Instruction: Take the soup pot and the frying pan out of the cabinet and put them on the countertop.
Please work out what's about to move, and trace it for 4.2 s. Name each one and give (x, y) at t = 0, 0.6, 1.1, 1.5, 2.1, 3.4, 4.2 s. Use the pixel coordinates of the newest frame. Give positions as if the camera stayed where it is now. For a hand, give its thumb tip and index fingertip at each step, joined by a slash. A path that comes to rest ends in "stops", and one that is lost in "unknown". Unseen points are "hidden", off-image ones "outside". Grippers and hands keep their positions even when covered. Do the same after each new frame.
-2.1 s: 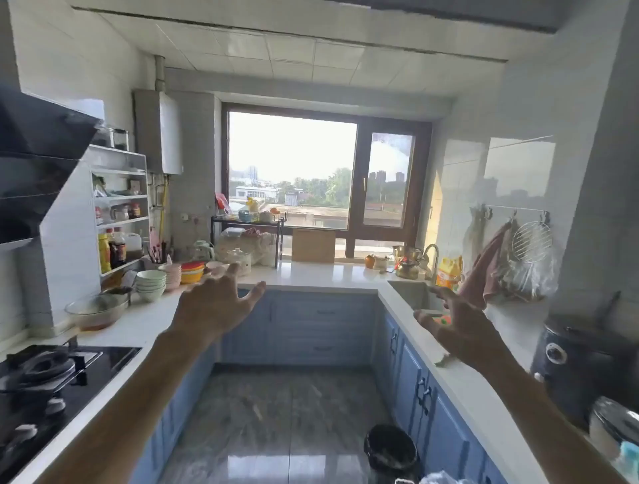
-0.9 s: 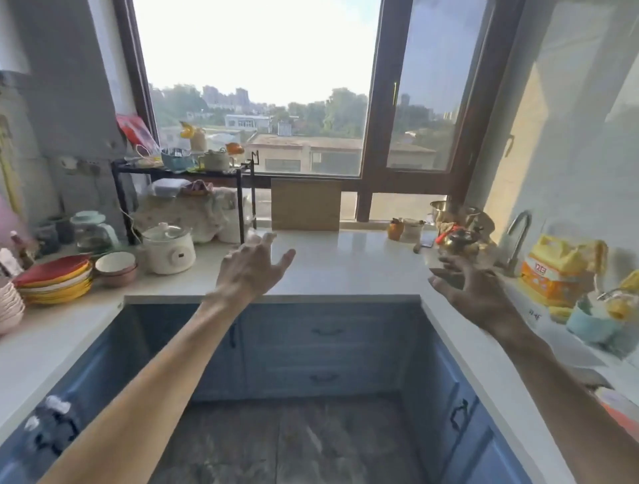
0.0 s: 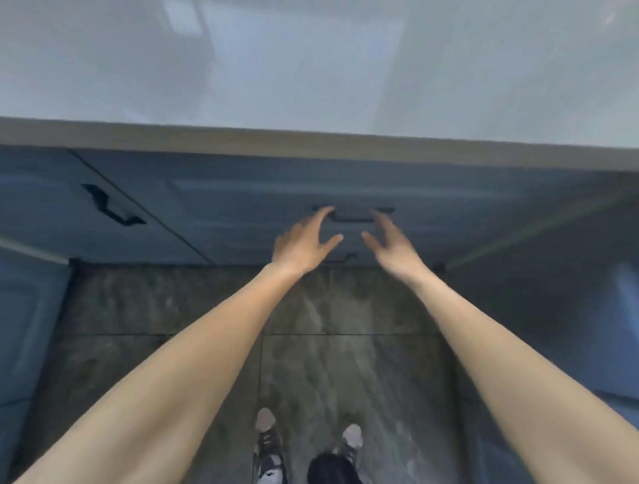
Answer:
blue drawer with wire rack: (351, 208) (355, 224) (359, 298) (358, 355) (364, 363) stops
steel soup pot with two black handles: hidden hidden (373, 216) (373, 216) (373, 216) (365, 293) (435, 226)
left hand: (342, 233)/(332, 206) (351, 251)/(345, 254) (355, 345)/(353, 344) (357, 413)/(355, 416) outside (299, 286)/(305, 273) (252, 89)/(241, 40)
right hand: (363, 233)/(369, 215) (357, 253)/(358, 253) (368, 345)/(357, 345) (367, 407)/(356, 402) outside (465, 294)/(454, 281) outside

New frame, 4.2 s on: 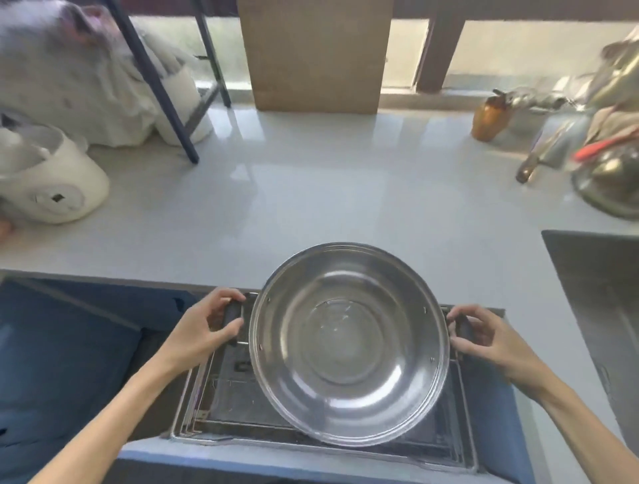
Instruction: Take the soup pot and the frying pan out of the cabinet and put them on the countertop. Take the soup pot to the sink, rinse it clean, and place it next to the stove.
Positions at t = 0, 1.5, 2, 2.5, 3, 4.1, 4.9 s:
steel soup pot with two black handles: (348, 342) (295, 211) stops
black frying pan: (289, 327) (289, 327) (342, 371) (343, 378) (366, 401) (460, 255) (463, 253)
left hand: (243, 322)/(244, 299) (267, 314)/(274, 304) (272, 375)/(289, 357) (272, 378)/(286, 367) (254, 391)/(275, 373) (382, 262)/(393, 247) (317, 462)/(324, 445)
right hand: (451, 347)/(448, 328) (388, 298)/(388, 298) (373, 389)/(369, 365) (385, 398)/(374, 375) (438, 436)/(419, 392) (517, 270)/(503, 250) outside

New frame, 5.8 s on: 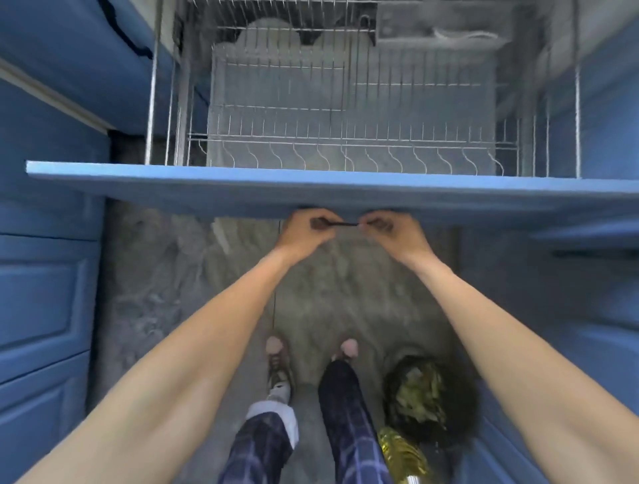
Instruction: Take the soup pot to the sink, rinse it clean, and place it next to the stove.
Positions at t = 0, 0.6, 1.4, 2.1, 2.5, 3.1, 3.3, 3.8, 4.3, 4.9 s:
blue drawer with wire rack: (344, 165) (357, 78) (354, 75) hidden hidden hidden hidden hidden hidden hidden
left hand: (332, 235)/(341, 224) (345, 117)/(348, 111) (340, 58)/(342, 51) outside outside outside outside unknown
right hand: (361, 229)/(360, 226) (367, 113)/(366, 108) (373, 50)/(370, 52) outside outside outside outside unknown

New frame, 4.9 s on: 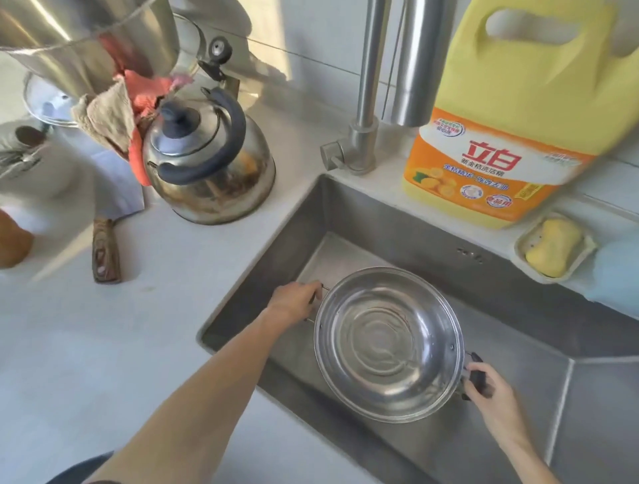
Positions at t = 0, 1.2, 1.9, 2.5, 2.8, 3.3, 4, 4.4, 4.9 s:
steel soup pot with two black handles: (388, 344) (387, 343) (409, 354) (387, 316) (379, 330) (404, 326) (391, 333) (408, 325) (390, 337)
left hand: (312, 303)/(317, 295) (308, 306)/(314, 301) (308, 323)/(313, 317) (277, 288)/(288, 270) (273, 287)/(288, 271) (298, 320)/(301, 309) (282, 286)/(298, 272) (297, 319)/(304, 304) (280, 295)/(298, 275)
right hand: (462, 386)/(464, 372) (461, 389)/(462, 374) (530, 383)/(520, 361) (501, 367)/(496, 348) (493, 362)/(482, 341) (523, 340)/(519, 320) (502, 360)/(491, 343) (526, 336)/(524, 318) (504, 369)/(496, 353)

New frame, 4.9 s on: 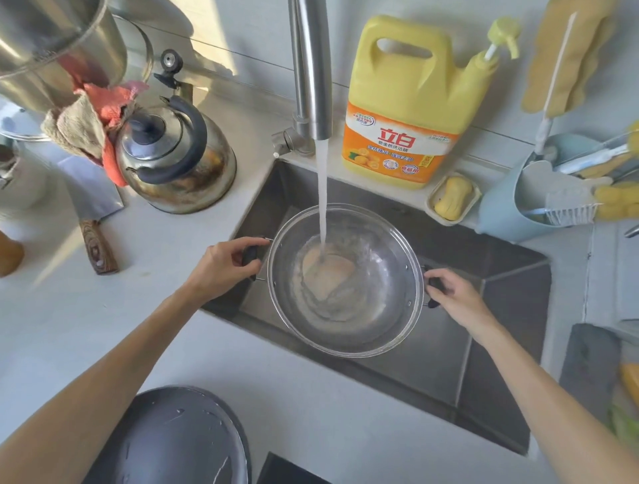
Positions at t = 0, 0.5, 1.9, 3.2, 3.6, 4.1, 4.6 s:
steel soup pot with two black handles: (344, 280) (362, 277) (353, 241) (348, 249) (345, 258) (341, 258) (349, 259)
left hand: (256, 262)/(269, 244) (279, 280)/(285, 263) (267, 251)/(260, 240) (255, 253)/(253, 245) (252, 255)/(250, 248) (245, 251)/(246, 246) (245, 261)/(264, 247)
right hand: (427, 290)/(421, 280) (447, 275)/(441, 265) (436, 266)/(441, 255) (430, 276)/(428, 262) (428, 271)/(423, 261) (428, 275)/(419, 252) (439, 275)/(431, 253)

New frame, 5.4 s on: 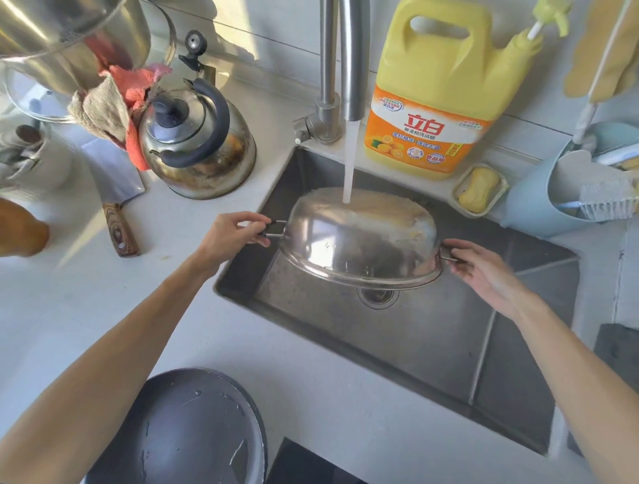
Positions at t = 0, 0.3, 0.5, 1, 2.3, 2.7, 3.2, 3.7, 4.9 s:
steel soup pot with two black handles: (361, 239) (370, 239) (363, 240) (352, 239) (367, 236) (374, 239) (378, 229) (377, 249) (375, 287)
left hand: (262, 224)/(270, 225) (274, 250)/(283, 246) (267, 246)/(274, 236) (251, 208)/(263, 196) (261, 231)/(274, 229) (276, 240)/(278, 237) (282, 222)/(280, 224) (282, 227)/(282, 216) (309, 279)/(310, 269)
right hand: (452, 255)/(443, 246) (476, 218)/(462, 211) (458, 240)/(455, 219) (434, 262)/(429, 250) (466, 242)/(457, 237) (471, 246)/(493, 223) (466, 247)/(466, 237) (471, 247)/(466, 233) (438, 311)/(439, 297)

